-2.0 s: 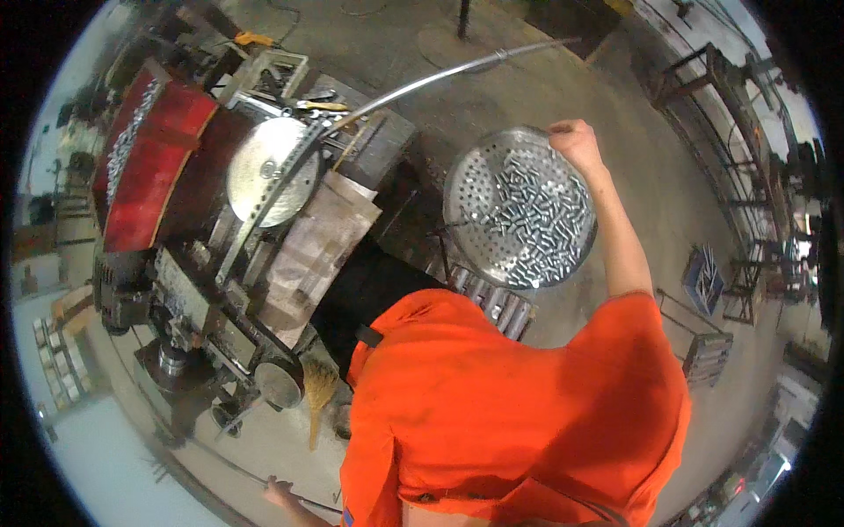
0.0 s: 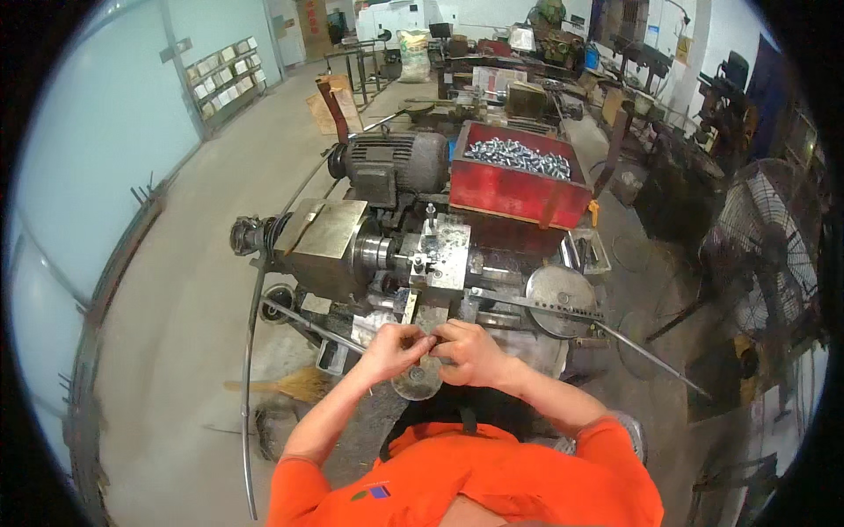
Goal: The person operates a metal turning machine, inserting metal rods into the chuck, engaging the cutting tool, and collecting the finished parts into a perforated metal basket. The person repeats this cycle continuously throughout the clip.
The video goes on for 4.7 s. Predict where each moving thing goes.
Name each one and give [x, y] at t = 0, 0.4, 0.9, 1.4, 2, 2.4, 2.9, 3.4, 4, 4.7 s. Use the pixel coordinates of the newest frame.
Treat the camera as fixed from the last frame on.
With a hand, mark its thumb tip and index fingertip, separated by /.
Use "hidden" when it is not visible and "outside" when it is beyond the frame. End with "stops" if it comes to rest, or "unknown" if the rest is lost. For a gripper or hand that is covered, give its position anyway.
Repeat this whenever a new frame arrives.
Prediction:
long curved steel clamping lever: [251, 336] [251, 336] [251, 336] [229, 329] [221, 330] stops
steel feed lever with large disc: [649, 356] [649, 356] [649, 356] [649, 356] [649, 356] [654, 355] [593, 392] [572, 389] [652, 346] [656, 349]
small shiny metal rod: [431, 341] [390, 318] [395, 256] stops
left hand: [431, 343]/[424, 350] [388, 331]/[387, 323] [241, 386]/[232, 373] [220, 403]/[217, 398] [289, 367]/[283, 365] [316, 361]/[311, 350] [296, 316]/[298, 324] [296, 314]/[298, 323] [299, 339]/[293, 340] [332, 369]/[319, 364]
right hand: [446, 368]/[436, 353] [411, 343]/[399, 332] [402, 266]/[403, 260] [410, 270]/[406, 264] [470, 293]/[460, 272] [628, 341]/[634, 320] [590, 436]/[597, 431] [565, 440]/[568, 435] [620, 357]/[640, 333] [561, 310]/[561, 292]

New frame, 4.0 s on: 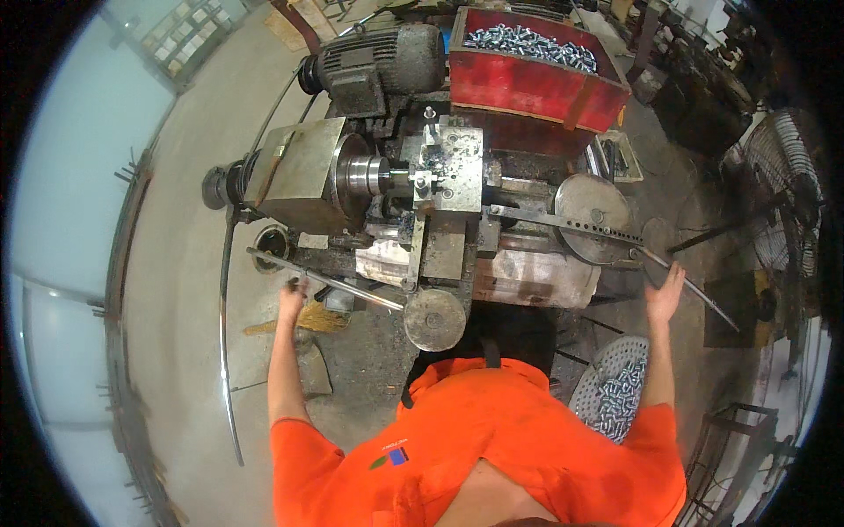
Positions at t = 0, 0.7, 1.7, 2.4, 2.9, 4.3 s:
long curved steel clamping lever: [223, 290] [223, 290] [237, 287] [230, 295] [221, 284] [250, 300]
left hand: [304, 279]/[299, 279] [344, 302]/[331, 298] [252, 347]/[244, 359] [247, 321]/[249, 316] [237, 310]/[234, 306] [273, 367]/[262, 368]
right hand: [653, 285]/[676, 263] [600, 237]/[600, 214] [391, 192]/[391, 181] [642, 251]/[644, 227] [612, 378]/[615, 375] [407, 188]/[406, 180]

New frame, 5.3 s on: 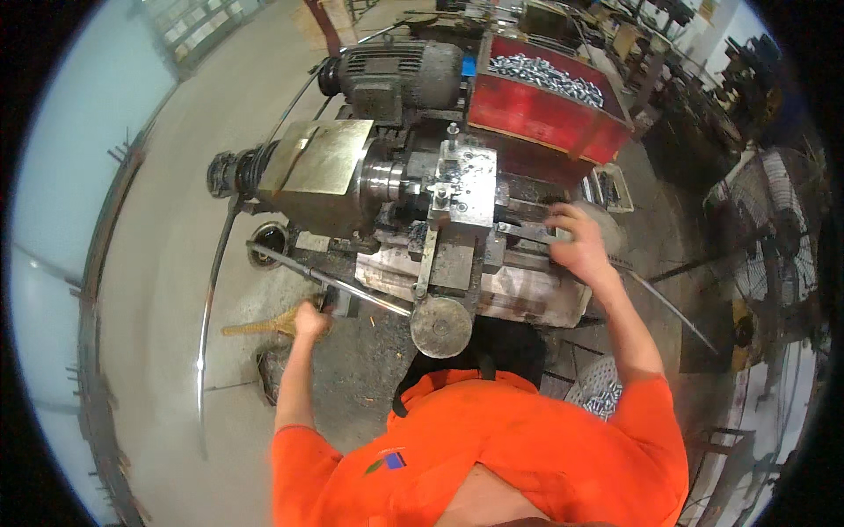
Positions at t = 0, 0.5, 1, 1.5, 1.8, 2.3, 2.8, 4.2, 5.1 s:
long curved steel clamping lever: [211, 283] [211, 283] [211, 283] [211, 283] [211, 283] [211, 283] [211, 283] [240, 291] [223, 285]
steel feed lever with large disc: [674, 310] [672, 312] [597, 339] [610, 335] [672, 310] stops
small shiny metal rod: [417, 187] [417, 187] [417, 187] [417, 187] [417, 187] [417, 187] [417, 187] [465, 132] hidden
left hand: [330, 307]/[315, 299] [296, 282]/[290, 282] [290, 256]/[293, 261] [289, 261]/[292, 272] [290, 256]/[299, 268] [340, 298]/[328, 304] [320, 312]/[309, 306] [260, 355]/[250, 361] [231, 319]/[231, 319]
right hand: [554, 245]/[550, 223] [665, 313]/[670, 305] [582, 384]/[583, 380] [604, 377]/[617, 360] [662, 306]/[682, 291] [583, 356]/[592, 338] [551, 238]/[548, 212] [465, 148]/[472, 133] [596, 386]/[600, 388]

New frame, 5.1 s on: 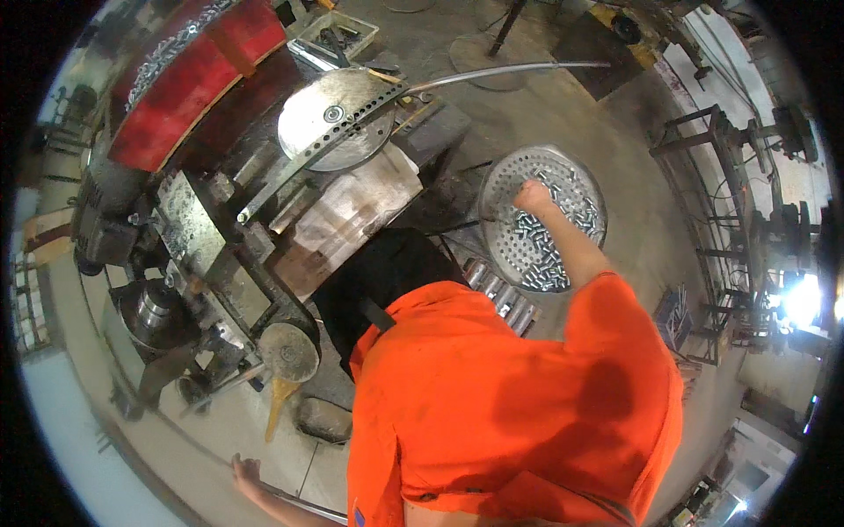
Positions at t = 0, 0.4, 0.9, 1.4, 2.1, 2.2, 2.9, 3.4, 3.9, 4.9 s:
steel feed lever with large disc: [508, 69] [508, 69] [508, 69] [508, 69] [508, 69] [508, 69] [508, 69] [513, 80] [442, 189] [505, 73]
small shiny metal rod: hidden hidden [317, 158] [190, 244] [199, 230] [198, 232] [195, 244] [192, 253] stops
left hand: [235, 457]/[236, 455] [230, 452]/[236, 451] [238, 450]/[243, 448] [274, 464]/[269, 470] [245, 498]/[243, 499] [237, 494]/[232, 493] [250, 381]/[242, 388] [199, 402]/[212, 396] [199, 391]/[209, 388] [256, 370]/[249, 378]
right hand: [518, 198]/[524, 194] [508, 187]/[512, 187] [296, 205]/[271, 192] [179, 281]/[175, 270] [186, 284]/[182, 278] [186, 284]/[179, 277] [536, 109]/[526, 84] [518, 91]/[519, 75] [484, 237]/[484, 228] [473, 138]/[469, 96]

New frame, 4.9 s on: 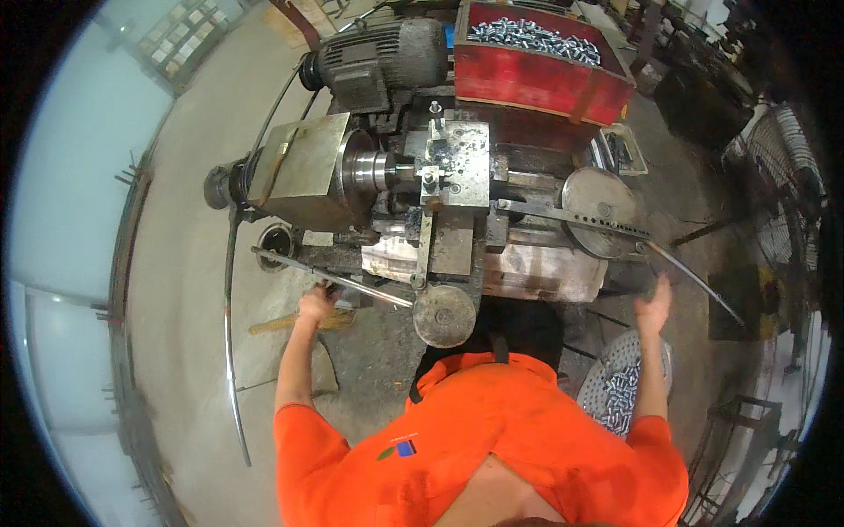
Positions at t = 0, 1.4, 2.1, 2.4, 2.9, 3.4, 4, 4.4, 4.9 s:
long curved steel clamping lever: [227, 290] [216, 292] [247, 275] [241, 287] [244, 295] [250, 292] [234, 341] [234, 341] [249, 325]
small shiny metal rod: hidden hidden hidden hidden hidden hidden [451, 261] [431, 239] [413, 160]
left hand: [338, 289]/[323, 288] [225, 341]/[218, 355] [266, 334]/[263, 328] [254, 321]/[256, 320] [253, 329]/[255, 331] [272, 325]/[257, 320] [434, 286]/[439, 300] [402, 272]/[403, 273] [266, 372]/[251, 359]
right hand: [641, 301]/[662, 273] [394, 189]/[393, 176] [514, 80]/[507, 49] [674, 299]/[678, 294] [638, 345]/[640, 346] [641, 326]/[640, 322] [462, 312]/[436, 295] [442, 289]/[423, 267] [408, 182]/[402, 177]

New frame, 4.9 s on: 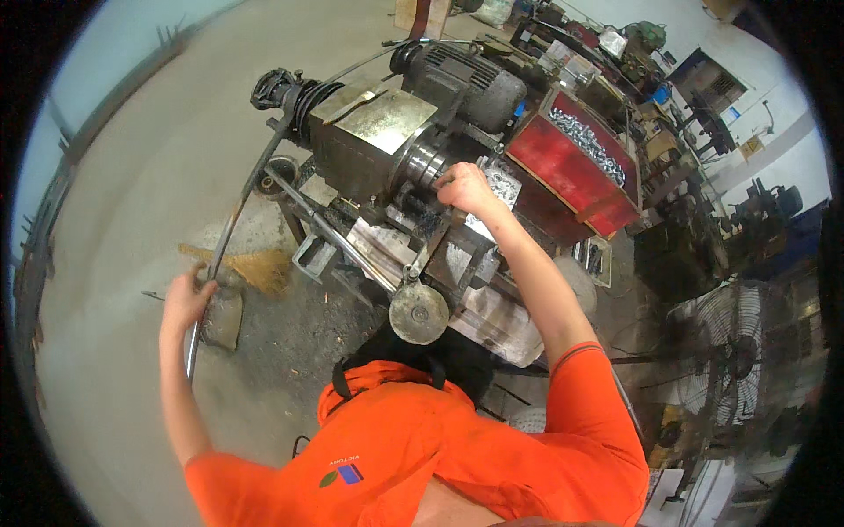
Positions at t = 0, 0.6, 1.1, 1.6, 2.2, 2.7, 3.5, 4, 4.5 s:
long curved steel clamping lever: [229, 227] [204, 184] [213, 186] [213, 186] [213, 186] [213, 186] [213, 186] [212, 188] [245, 189]
steel feed lever with large disc: [630, 385] [630, 385] [630, 385] [591, 402] [539, 381] [614, 394] [628, 382] stops
steel tool carriage block: [498, 188] [498, 188] [498, 188] [478, 203] [477, 197] [495, 204] stops
small shiny metal rod: [442, 180] [454, 190] [433, 184] [433, 184] [433, 184] [433, 184] [433, 184] [487, 162] [544, 141]
left hand: [211, 284]/[202, 264] [155, 241]/[155, 237] [289, 266]/[288, 254] [283, 201]/[279, 207] [299, 192]/[296, 200] [302, 191]/[305, 205] [306, 266]/[295, 254] [185, 237]/[174, 237] [234, 243]/[226, 243]
right hand: [445, 193]/[439, 186] [450, 196]/[447, 191] [578, 321]/[580, 304] [578, 413]/[590, 411] [510, 420]/[513, 417] [608, 392]/[627, 382] [564, 325]/[573, 308] [429, 194]/[431, 185] [547, 167]/[550, 151]

